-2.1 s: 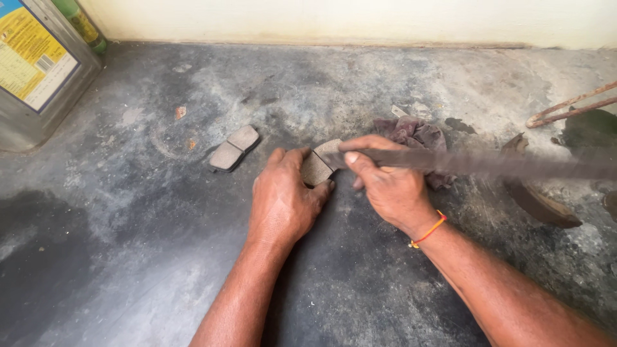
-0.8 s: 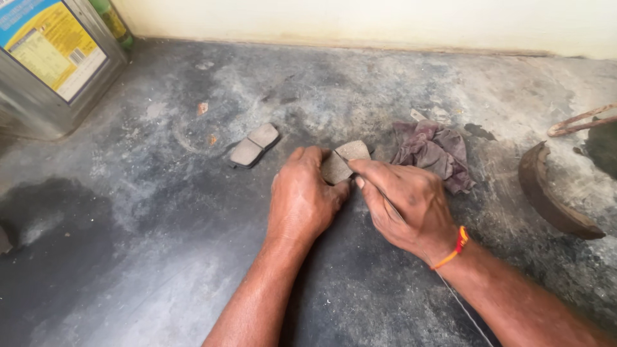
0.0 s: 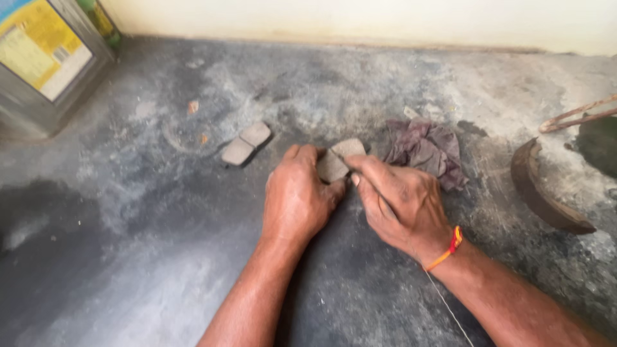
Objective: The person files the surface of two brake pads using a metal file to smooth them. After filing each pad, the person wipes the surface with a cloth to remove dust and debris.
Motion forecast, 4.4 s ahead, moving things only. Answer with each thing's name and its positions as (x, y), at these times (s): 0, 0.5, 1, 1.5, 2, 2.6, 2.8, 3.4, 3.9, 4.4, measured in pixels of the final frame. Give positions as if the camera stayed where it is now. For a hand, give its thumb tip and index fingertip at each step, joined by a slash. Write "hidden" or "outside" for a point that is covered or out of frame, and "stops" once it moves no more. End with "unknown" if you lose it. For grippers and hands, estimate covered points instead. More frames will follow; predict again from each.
long flat metal file blade: (420, 262) (397, 253) (426, 250) (474, 247) (486, 163) (504, 185) (504, 192) (488, 216) (482, 213) (490, 208)
left hand: (340, 184)/(320, 154) (339, 187)/(318, 161) (344, 185)/(324, 156) (342, 181)/(319, 153) (342, 181)/(318, 152) (333, 181)/(333, 141) (332, 180)/(332, 143) (341, 183)/(328, 147) stops
right hand: (360, 170)/(351, 162) (349, 165)/(342, 153) (351, 162)/(346, 153) (364, 168)/(360, 164) (373, 167)/(365, 164) (394, 152)/(387, 144) (391, 155)/(384, 146) (374, 159)/(369, 144) (366, 155)/(361, 142) (369, 166)/(361, 158)

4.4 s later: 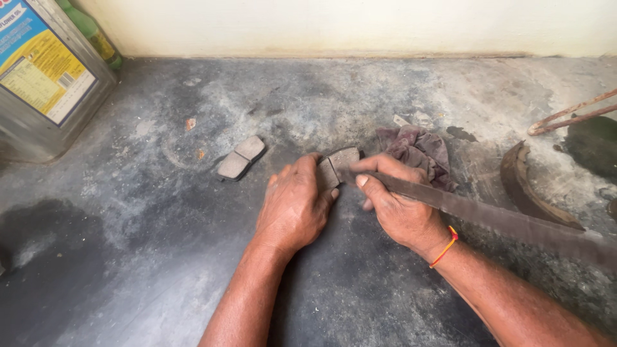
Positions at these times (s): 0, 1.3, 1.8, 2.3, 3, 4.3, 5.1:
grey brake pad: (335, 168) (333, 167) (334, 168) (335, 165) (335, 162) (328, 186) (339, 197)
long flat metal file blade: (477, 213) (477, 206) (456, 245) (415, 261) (497, 211) (487, 206) (486, 157)
left hand: (336, 192)/(317, 157) (336, 192)/(314, 150) (341, 192)/(315, 151) (340, 190)/(316, 162) (318, 171)/(318, 157) (316, 162)/(317, 171) (340, 167)/(334, 157)
right hand: (359, 175)/(352, 168) (368, 173)/(360, 170) (347, 170)/(342, 155) (358, 182)/(349, 167) (391, 156)/(385, 146) (372, 166)/(364, 158) (359, 181)/(353, 172)

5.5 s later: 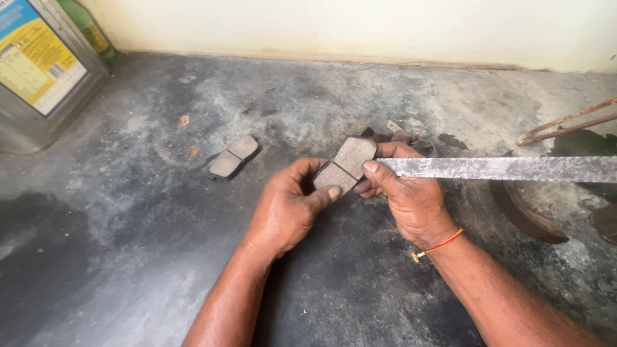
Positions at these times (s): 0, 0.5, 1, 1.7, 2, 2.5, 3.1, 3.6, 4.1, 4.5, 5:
grey brake pad: (345, 167) (333, 170) (333, 181) (330, 181) (331, 179) (333, 177) (328, 178) stops
long flat metal file blade: (496, 169) (490, 198) (473, 225) (467, 210) (471, 203) (483, 197) (421, 254) (474, 221) (467, 219) (472, 216) (483, 212)
left hand: (342, 189)/(334, 171) (322, 188)/(318, 174) (326, 190)/(321, 172) (327, 189)/(317, 167) (327, 188)/(318, 169) (327, 186)/(317, 167) (328, 187)/(317, 171) (322, 183)/(311, 164) (325, 184)/(313, 167) (323, 184)/(311, 166) (319, 185)/(310, 165)
right hand: (369, 165)/(367, 157) (393, 156)/(393, 143) (362, 176)/(362, 159) (351, 171)/(347, 159) (353, 172)/(347, 165) (362, 180)/(357, 178) (339, 180)/(336, 170) (361, 181)/(356, 178) (349, 173)/(344, 163) (357, 174)/(351, 169) (356, 187)/(350, 185)

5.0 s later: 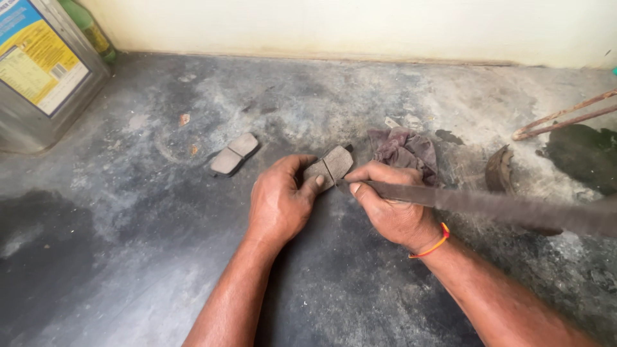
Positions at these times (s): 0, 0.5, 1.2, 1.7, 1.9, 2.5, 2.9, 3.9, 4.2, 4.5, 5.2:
grey brake pad: (328, 169) (229, 114) (215, 117) (217, 124) (236, 126) (319, 169) (325, 181) (345, 177) (331, 184) (339, 176) (329, 185)
long flat metal file blade: (482, 204) (491, 101) (282, 248) (287, 245) stops
crumpled purple cloth: (405, 152) (405, 152) (405, 152) (357, 146) (353, 144) (397, 123) (353, 141) (361, 140) (351, 141) (358, 140) (356, 142)
left hand: (320, 179)/(311, 160) (213, 130)/(206, 119) (190, 131)/(187, 121) (189, 134)/(186, 125) (207, 136)/(208, 126) (301, 164)/(300, 154) (314, 171)/(314, 162) (335, 194)/(334, 176) (341, 189)/(329, 183) (341, 191)/(330, 180) (337, 189)/(330, 174)
right hand: (356, 181)/(350, 180) (414, 136)/(401, 137) (301, 262)/(304, 224) (338, 190)/(328, 182) (337, 178)/(327, 171) (407, 129)/(410, 118) (334, 183)/(331, 176) (381, 147)/(374, 143) (342, 176)/(333, 176) (368, 161)/(357, 165) (344, 176)/(338, 180)

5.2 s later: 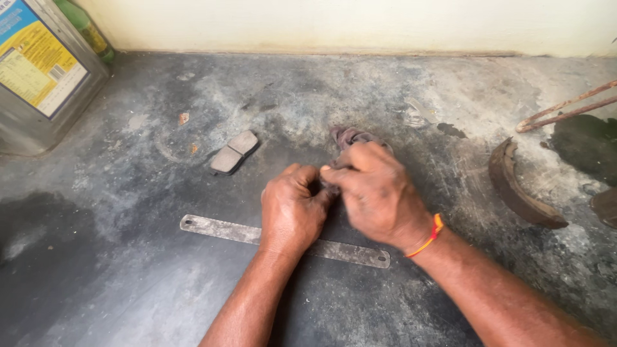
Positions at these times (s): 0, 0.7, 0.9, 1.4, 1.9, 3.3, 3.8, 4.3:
grey brake pad: (326, 183) (333, 178) (326, 180) (340, 174) (341, 174) (331, 167) stops
left hand: (334, 187)/(327, 173) (336, 188)/(325, 178) (333, 183)/(326, 179) (337, 186)/(325, 174) (337, 187)/(323, 180) (333, 173)/(320, 162) stops
right hand: (340, 174)/(335, 179) (356, 167)/(346, 164) (344, 172)/(333, 173) (368, 160)/(353, 155) (369, 163)/(362, 143) (358, 165)/(358, 161) (348, 159)/(353, 159) (354, 166)/(359, 166)

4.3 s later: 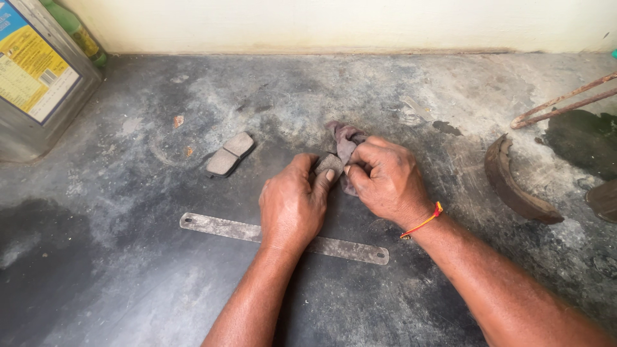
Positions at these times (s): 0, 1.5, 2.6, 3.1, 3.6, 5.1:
grey brake pad: (329, 166) (326, 167) (331, 149) (314, 156) (322, 169) (314, 176)
crumpled purple cloth: (346, 143) (341, 140) (351, 152) (340, 137) (353, 149) (332, 150)
left hand: (332, 172)/(317, 163) (332, 172)/(317, 163) (333, 160)/(326, 144) (327, 162)/(314, 155) (329, 175)/(318, 175) (334, 176)/(315, 177)
right hand: (351, 165)/(357, 166) (343, 159)/(349, 156) (342, 163)/(343, 143) (338, 164)/(339, 150) (361, 147)/(355, 135) (348, 164)/(337, 164)

